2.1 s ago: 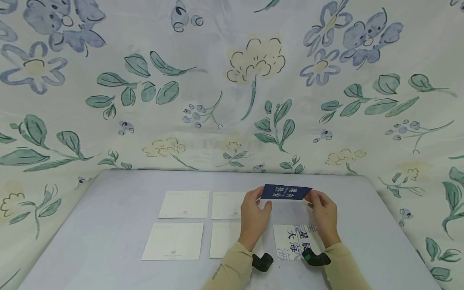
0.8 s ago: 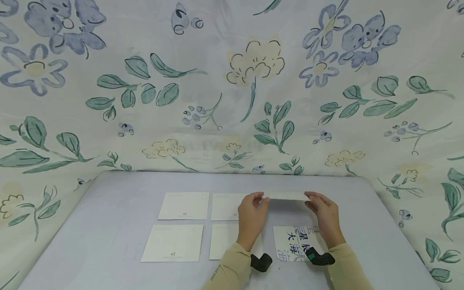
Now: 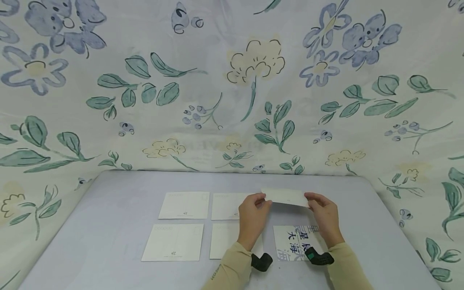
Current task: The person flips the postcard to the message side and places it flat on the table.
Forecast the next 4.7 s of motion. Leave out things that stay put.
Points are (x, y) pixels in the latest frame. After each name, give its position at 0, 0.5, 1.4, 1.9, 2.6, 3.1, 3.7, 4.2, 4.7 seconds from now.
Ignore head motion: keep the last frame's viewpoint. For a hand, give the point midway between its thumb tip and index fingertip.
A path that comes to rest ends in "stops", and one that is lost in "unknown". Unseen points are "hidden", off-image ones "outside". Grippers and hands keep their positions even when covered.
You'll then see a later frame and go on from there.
left hand: (256, 196) (256, 200) (255, 203) (255, 205) (256, 207) stops

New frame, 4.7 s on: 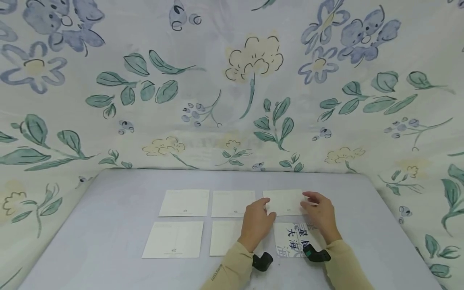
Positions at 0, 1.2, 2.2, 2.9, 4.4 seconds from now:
white postcard with blue calligraphy: (297, 240) (297, 240) (297, 240) (298, 240) (294, 230)
left hand: (259, 205) (258, 215) (266, 234) (271, 237) (259, 226)
right hand: (291, 197) (296, 212) (303, 225) (302, 225) (307, 225)

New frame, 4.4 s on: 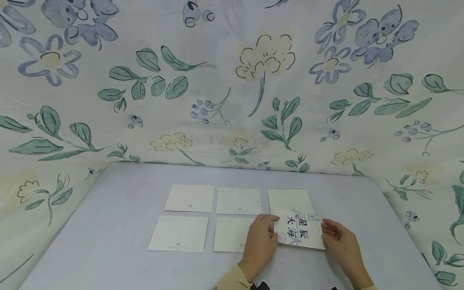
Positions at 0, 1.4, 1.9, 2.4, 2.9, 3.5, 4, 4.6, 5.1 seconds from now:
white postcard with blue calligraphy: (299, 230) (298, 223) (299, 221) (300, 220) (301, 218) (303, 218) stops
right hand: (311, 226) (309, 224) (311, 222) (311, 221) (312, 220) stops

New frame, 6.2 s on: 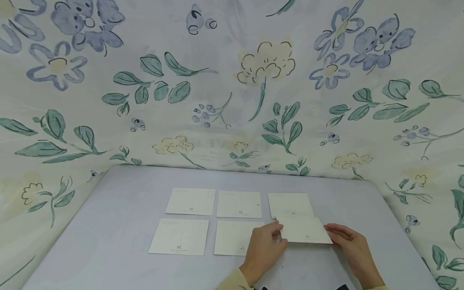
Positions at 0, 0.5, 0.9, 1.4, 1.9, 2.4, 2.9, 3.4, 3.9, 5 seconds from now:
left hand: (271, 230) (268, 233) (268, 237) (266, 239) (266, 239) (267, 238) (268, 239) (269, 238) (270, 236) (267, 231)

